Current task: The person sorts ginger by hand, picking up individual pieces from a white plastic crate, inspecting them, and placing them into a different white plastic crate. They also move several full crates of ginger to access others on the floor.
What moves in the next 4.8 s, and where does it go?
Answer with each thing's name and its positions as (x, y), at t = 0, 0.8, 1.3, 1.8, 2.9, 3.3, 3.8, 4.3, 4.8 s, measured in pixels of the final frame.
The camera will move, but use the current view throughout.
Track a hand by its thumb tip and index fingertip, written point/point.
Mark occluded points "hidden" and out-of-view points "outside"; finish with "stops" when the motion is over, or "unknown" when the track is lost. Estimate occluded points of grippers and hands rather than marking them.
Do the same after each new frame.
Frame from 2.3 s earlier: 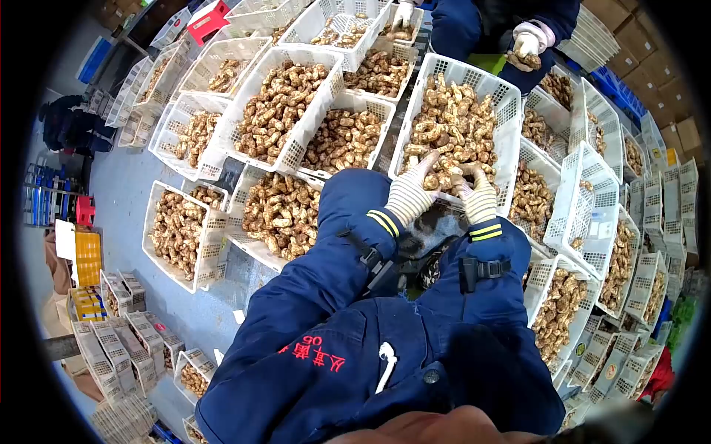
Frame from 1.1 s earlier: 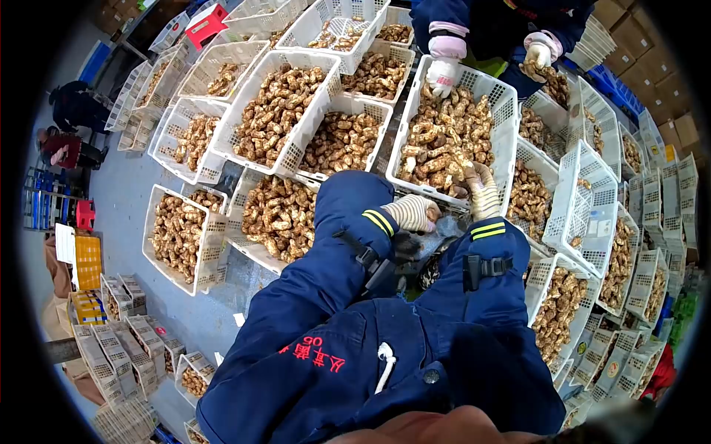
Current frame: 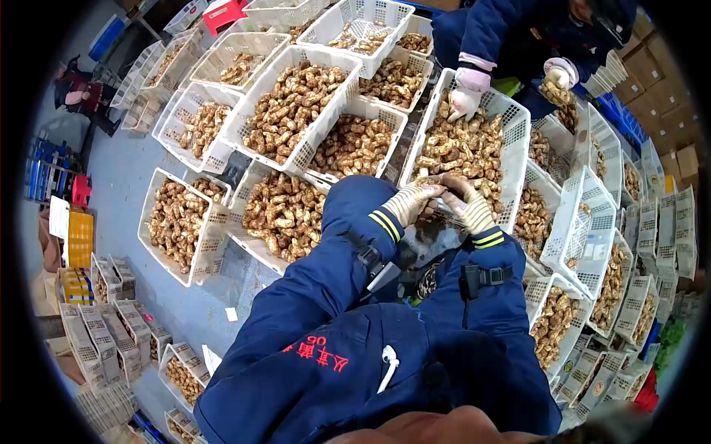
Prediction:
brown-capped ginger piece: (429, 183) (416, 174) (417, 176) (423, 179) (397, 167) (403, 169) (405, 169) (404, 169) (394, 162)
small tan ginger piece: hidden hidden hidden hidden hidden hidden (456, 159) (414, 100) hidden
left hand: (440, 186)/(443, 182) (431, 175)/(424, 165) (433, 179)/(424, 167) (440, 180)/(429, 168) (411, 164)/(402, 157) (417, 168)/(407, 158) (418, 168)/(406, 157) (417, 169)/(405, 157) (408, 159)/(397, 150)
right hand: (447, 195)/(446, 179) (460, 208)/(459, 203) (456, 185)/(468, 187) (465, 169)/(455, 175) (454, 170)/(460, 144) (456, 181)/(464, 170) (461, 160)/(455, 152) (417, 110)/(416, 113) (446, 163)/(449, 155)

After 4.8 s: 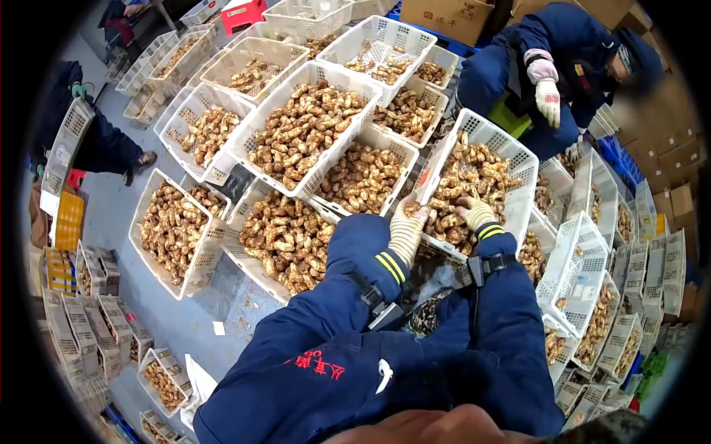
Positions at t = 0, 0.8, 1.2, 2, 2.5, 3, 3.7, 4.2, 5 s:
brown-capped ginger piece: (412, 208) (426, 214) (428, 218) (425, 221) (435, 231) (432, 231) (427, 235) (431, 249) (431, 249)
long pale ginger piece: hidden (451, 228) (449, 235) (442, 233) (463, 242) (448, 239) (449, 240) (451, 246) (453, 245)
left hand: (428, 207)/(416, 195) (445, 220)/(438, 205) (445, 223)/(439, 211) (442, 226)/(437, 215) (449, 241)/(445, 220) (446, 234)/(439, 215) (441, 232)/(439, 216) (446, 238)/(445, 227) (443, 234)/(446, 226)
right hand: (457, 208)/(460, 200) (450, 236)/(455, 226) (452, 237)/(455, 230) (447, 244)/(449, 238) (459, 248)/(472, 227) (457, 250)/(458, 237) (469, 263)/(466, 253) (451, 263)/(459, 256) (454, 264)/(464, 241)

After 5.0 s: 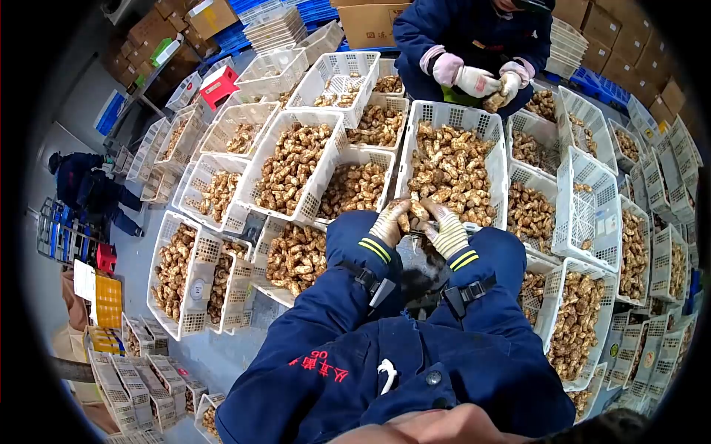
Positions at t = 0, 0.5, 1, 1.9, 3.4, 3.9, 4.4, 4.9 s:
brown-capped ginger piece: (403, 220) (409, 226) (410, 229) (408, 215) (368, 199) (354, 193) (377, 197) (385, 200)
long pale ginger piece: (419, 209) (429, 216) (426, 222) (427, 201) (373, 184) hidden hidden hidden
left hand: (407, 202)/(411, 196) (418, 212)/(423, 206) (421, 213)/(428, 213) (399, 189)/(420, 192) (364, 183)/(376, 173) (346, 177)/(351, 172) (373, 179)/(376, 175) (389, 184)/(397, 183)
right hand: (425, 224)/(425, 200) (429, 220)/(435, 212) (437, 212)/(438, 214) (432, 215)/(436, 201) (418, 241)/(419, 238) (448, 199)/(448, 192) (449, 203)/(454, 195) (435, 178)/(429, 172)

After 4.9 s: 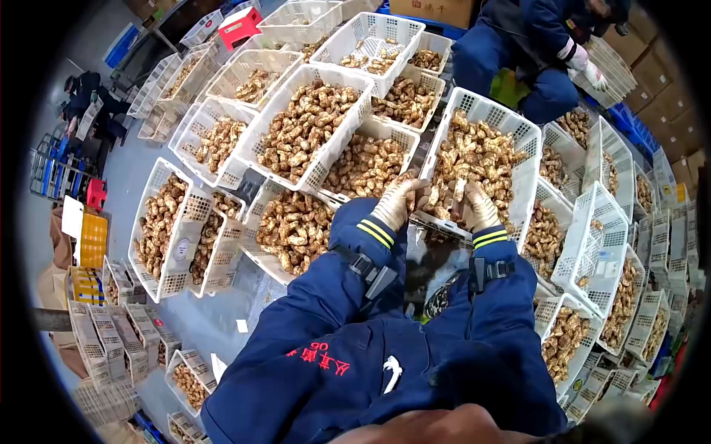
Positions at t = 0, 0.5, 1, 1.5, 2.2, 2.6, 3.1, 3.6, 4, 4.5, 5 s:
brown-capped ginger piece: (410, 198) (389, 174) (371, 169) (377, 168) (381, 168) (390, 169) (404, 172) (415, 180) (401, 187) (306, 219) hidden
pale slender ginger piece: (459, 193) (429, 217) (410, 186) (414, 121) hidden hidden hidden hidden hidden hidden hidden
thick brown-capped ginger piece: hidden hidden hidden hidden hidden hidden (453, 190) (445, 193) (424, 175) (318, 211) hidden
left hand: (419, 182)/(426, 181) (402, 171)/(406, 171) (384, 164)/(375, 160) (391, 165)/(377, 158) (397, 167)/(385, 159) (404, 167)/(392, 158) (418, 178)/(410, 165) (424, 184)/(426, 173) (378, 158)/(416, 157) (287, 203)/(315, 194) (285, 195)/(303, 190)
right hand: (471, 188)/(462, 175) (430, 227)/(422, 223) (420, 192)/(413, 185) (416, 120)/(418, 117) (423, 243)/(426, 229) (434, 189)/(444, 187) (455, 185)/(457, 182) (446, 206)/(460, 177) (430, 196)/(443, 180) (457, 209)/(460, 206) (446, 208)/(450, 200)

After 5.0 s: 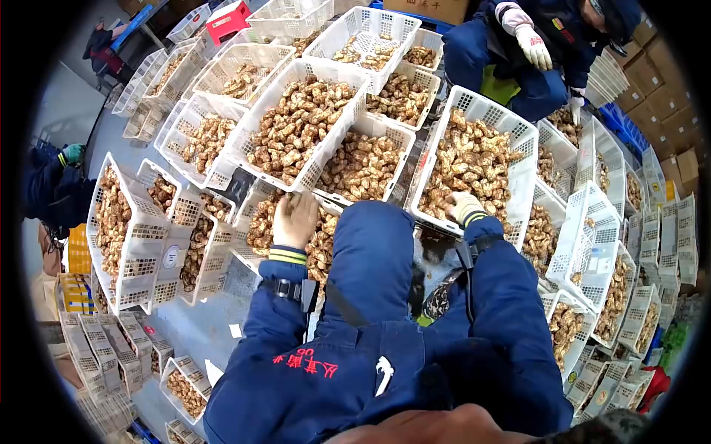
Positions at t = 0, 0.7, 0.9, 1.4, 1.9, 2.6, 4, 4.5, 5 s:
long tan ginger piece: hidden (471, 193) (466, 198) (452, 201) (450, 199) (562, 229) hidden hidden hidden
mottled brown ginger piece: hidden hidden hidden hidden hidden hidden (459, 204) (455, 212) (453, 217)
left hand: (282, 198)/(300, 191) (425, 189)/(432, 192) (435, 196)/(436, 191) (454, 209)/(457, 219) (449, 201)/(453, 221) (434, 186)/(448, 199) (441, 193)/(447, 187) (446, 200)/(448, 194) (444, 198)/(447, 194)
right hand: (446, 209)/(450, 200) (473, 192)/(471, 183) (491, 183)/(476, 177) (471, 189)/(457, 186) (466, 197)/(454, 185) (557, 210)/(546, 205) (461, 214)/(466, 191) (462, 213)/(457, 209) (455, 221)/(454, 210)

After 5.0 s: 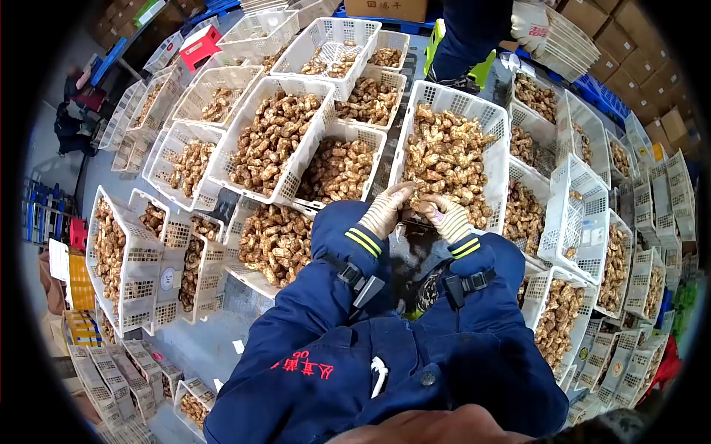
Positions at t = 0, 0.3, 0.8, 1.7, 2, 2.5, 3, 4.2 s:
mottled brown ginger piece: (421, 205) (419, 201) (419, 198) (417, 198) (421, 192) (433, 190) (434, 190) hidden
right hand: (423, 209)/(422, 199) (423, 206)/(422, 198) (431, 200)/(425, 197) (421, 210)/(424, 194) (439, 194)/(424, 201) (447, 185)/(421, 206) (446, 185)/(425, 206) (443, 197)/(448, 192)

